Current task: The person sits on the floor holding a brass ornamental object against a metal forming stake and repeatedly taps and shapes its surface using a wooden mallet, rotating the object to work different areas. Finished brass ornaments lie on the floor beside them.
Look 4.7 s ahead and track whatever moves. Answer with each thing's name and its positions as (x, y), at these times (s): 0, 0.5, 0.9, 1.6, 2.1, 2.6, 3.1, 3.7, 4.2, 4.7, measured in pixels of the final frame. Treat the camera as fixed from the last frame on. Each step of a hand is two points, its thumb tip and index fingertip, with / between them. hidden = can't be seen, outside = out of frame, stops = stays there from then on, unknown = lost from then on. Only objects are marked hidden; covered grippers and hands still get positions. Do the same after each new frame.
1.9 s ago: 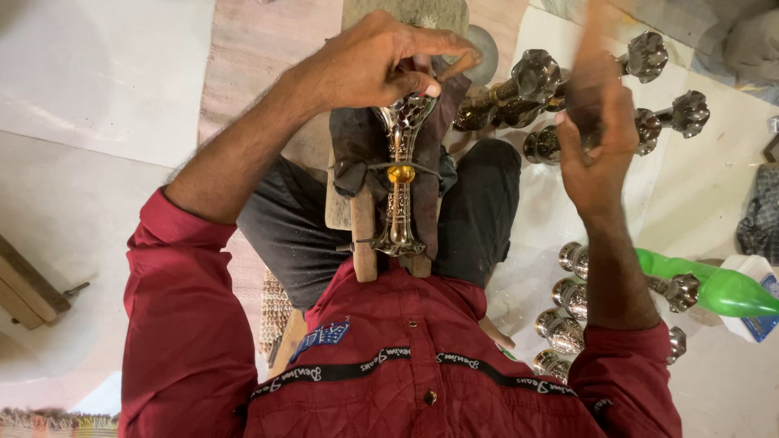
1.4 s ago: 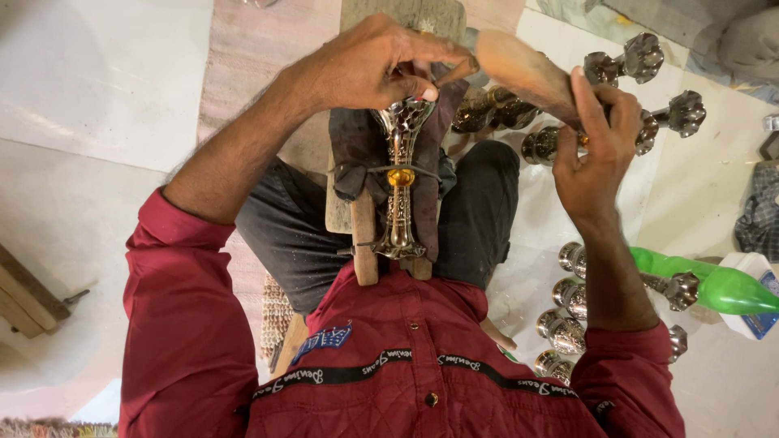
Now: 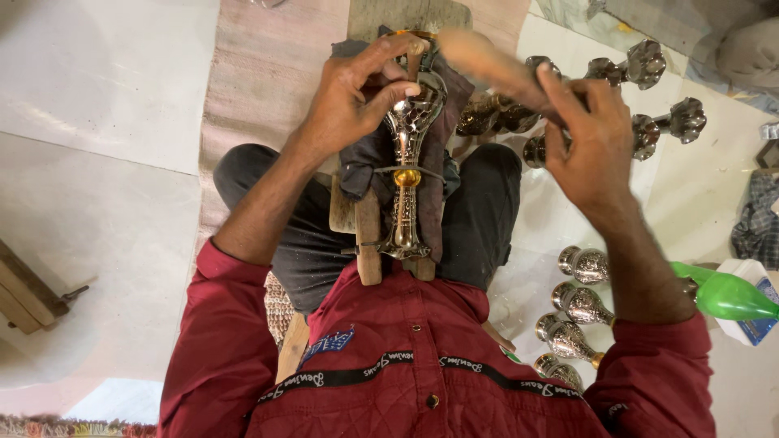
wooden mallet stick: (517, 83) (512, 31) (542, 26) (561, 34) (549, 33) (535, 43) (487, 112) (466, 143) (485, 136) (576, 129)
small engraving chisel: (414, 63) (411, 60) (417, 59) (421, 60) (423, 62) (422, 66) (356, 37) (447, 84) (458, 92) (461, 100)
left hand: (413, 89)/(416, 39) (413, 87)/(411, 37) (415, 88)/(420, 42) (419, 86)/(431, 37) (422, 84)/(436, 37) (419, 88)/(436, 41) (377, 55)/(360, 2) (429, 100)/(464, 64) (435, 107)/(476, 76) (431, 106)/(480, 85)
right hand: (554, 123)/(548, 76) (571, 76)/(542, 17) (559, 74)/(549, 7) (550, 73)/(557, 9) (552, 76)/(558, 17) (552, 86)/(562, 29) (492, 163)/(509, 114) (468, 191)/(483, 145) (494, 184)/(507, 137) (520, 172)/(577, 142)

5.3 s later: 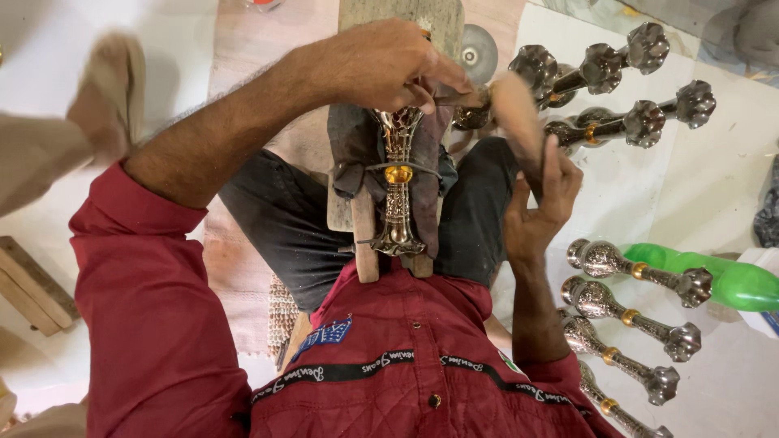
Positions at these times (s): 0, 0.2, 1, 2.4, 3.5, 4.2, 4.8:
wooden mallet stick: (523, 134) (516, 130) (522, 104) (504, 115) (520, 102) (498, 120) (486, 95)
small engraving chisel: (455, 100) (456, 99) (443, 91) (431, 82) (424, 99) (415, 106) (405, 93)
left hand: (427, 104)/(473, 86) (422, 108)/(464, 85) (415, 100)/(453, 75) (410, 102)/(436, 68) (409, 115)/(427, 86) (404, 117)/(425, 91) (400, 108)/(408, 80)
right hand: (519, 178)/(546, 141) (519, 177)/(537, 140) (531, 155)/(547, 103) (512, 165)/(531, 116) (541, 147)/(556, 100) (535, 151)/(540, 114) (538, 138)/(513, 91)

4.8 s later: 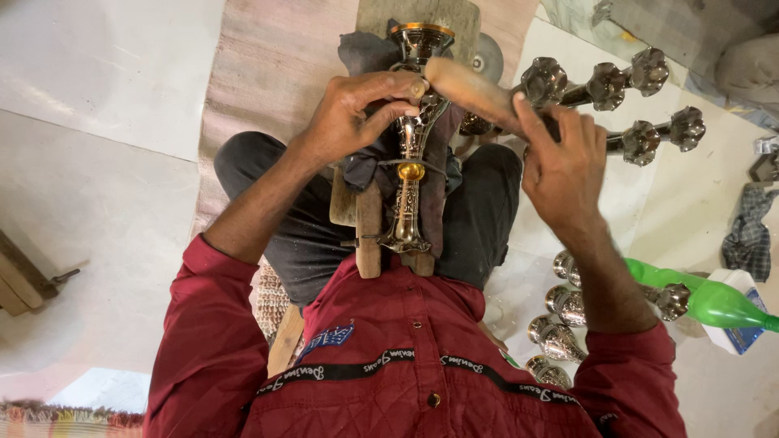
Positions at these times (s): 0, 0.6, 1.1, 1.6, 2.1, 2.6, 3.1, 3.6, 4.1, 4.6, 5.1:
wooden mallet stick: (493, 102) (502, 84) (513, 80) (514, 86) (491, 86) (493, 67) (487, 67) (505, 70) (496, 74) (482, 74) (488, 75)
small engraving chisel: (416, 92) (418, 99) (423, 96) (421, 99) (408, 91) (412, 93) (416, 93) (413, 94) (405, 94) stops
right hand: (539, 149)/(521, 101) (546, 119)/(537, 72) (555, 134)/(552, 70) (547, 126)/(546, 74) (545, 124)/(513, 77) (530, 115)/(527, 48) (537, 104)/(520, 63) (539, 114)/(539, 63) (550, 114)/(518, 69) (550, 103)/(512, 60) (544, 104)/(517, 66)

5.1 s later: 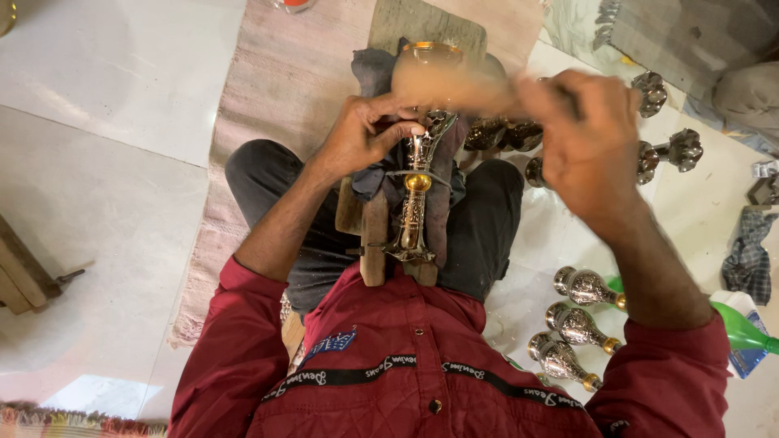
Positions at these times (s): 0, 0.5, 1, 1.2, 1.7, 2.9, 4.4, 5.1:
wooden mallet stick: (493, 92) (503, 89) (493, 65) (492, 61) (492, 99) (586, 160) (636, 100) (586, 94)
small engraving chisel: (410, 113) (403, 109) (399, 115) (397, 115) (393, 82) (493, 117) (477, 94) (463, 95)
left hand: (421, 129)/(431, 94) (417, 123)/(410, 89) (417, 122)/(411, 87) (416, 123)/(409, 86) (406, 97)/(394, 52) (464, 124)/(503, 102) (456, 110)/(493, 70) (443, 111)/(474, 75)
right hand: (547, 122)/(521, 85) (551, 120)/(517, 79) (548, 75)/(490, 52) (536, 83)/(488, 47) (528, 141)/(525, 92) (526, 198)/(580, 173) (571, 158)/(611, 122) (564, 152)/(606, 100)

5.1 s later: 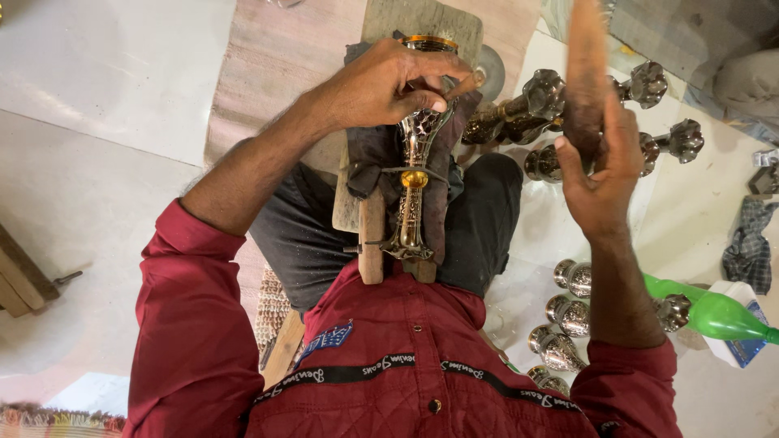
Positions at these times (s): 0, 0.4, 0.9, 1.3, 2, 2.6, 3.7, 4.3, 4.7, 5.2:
wooden mallet stick: (585, 85) (540, 68) (534, 74) (521, 80) (501, 64) (509, 63) (483, 54) (495, 66) (466, 43) (421, 69)
small engraving chisel: (460, 88) (449, 79) (437, 80) (434, 90) (406, 96) (402, 102) (388, 107) (397, 115) (395, 115) (386, 129)
left hand: (440, 104)/(471, 67) (437, 104)/(456, 62) (427, 103)/(444, 63) (424, 108)/(438, 84) (423, 110)/(424, 74) (417, 112)/(414, 72) (414, 110)/(400, 77) (412, 123)/(395, 88) (412, 121)/(392, 91) (409, 125)/(386, 103)
right hand: (563, 145)/(605, 91) (581, 116)/(582, 64) (584, 117)/(562, 66) (576, 111)/(547, 71) (563, 79)/(515, 52) (566, 97)/(520, 53) (522, 72)/(471, 41) (543, 83)/(494, 48) (538, 79)/(491, 31) (490, 87)/(431, 54)

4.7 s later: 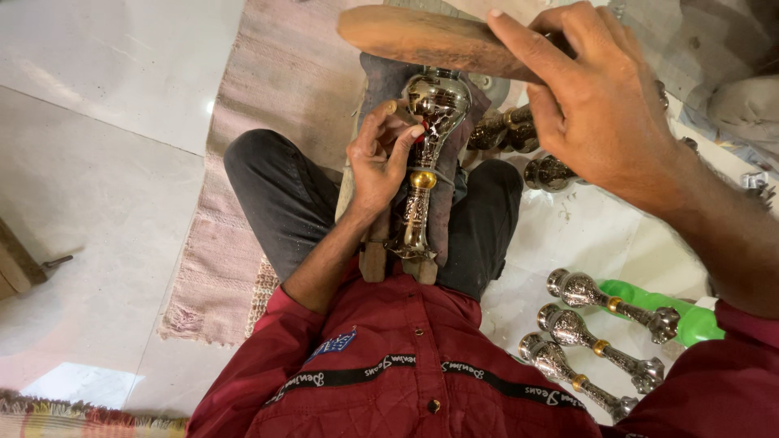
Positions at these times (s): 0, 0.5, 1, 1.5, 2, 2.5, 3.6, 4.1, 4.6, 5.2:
wooden mallet stick: (481, 49) (436, 71) (418, 104) (497, 79) (473, 77) (483, 90) (488, 154) (553, 164) (580, 172) (488, 168)
small engraving chisel: (403, 116) (393, 129) (391, 127) (390, 125) (389, 137) (386, 132) (487, 110) (488, 118) (488, 120) (472, 130)
left hand: (419, 123)/(401, 92) (415, 127)/(394, 104) (419, 133)/(402, 119) (411, 132)/(395, 119) (413, 132)/(396, 114) (405, 134)/(390, 116) (461, 122)/(503, 93) (460, 124)/(503, 101) (462, 128)/(497, 105) (452, 137)/(489, 120)
right hand: (548, 88)/(507, 39) (503, 93)/(447, 56) (486, 101)/(427, 77) (538, 92)/(494, 58) (483, 98)/(443, 70) (506, 109)/(460, 74) (489, 196)/(509, 158) (518, 195)/(565, 167) (527, 199)/(582, 179) (482, 204)/(509, 163)

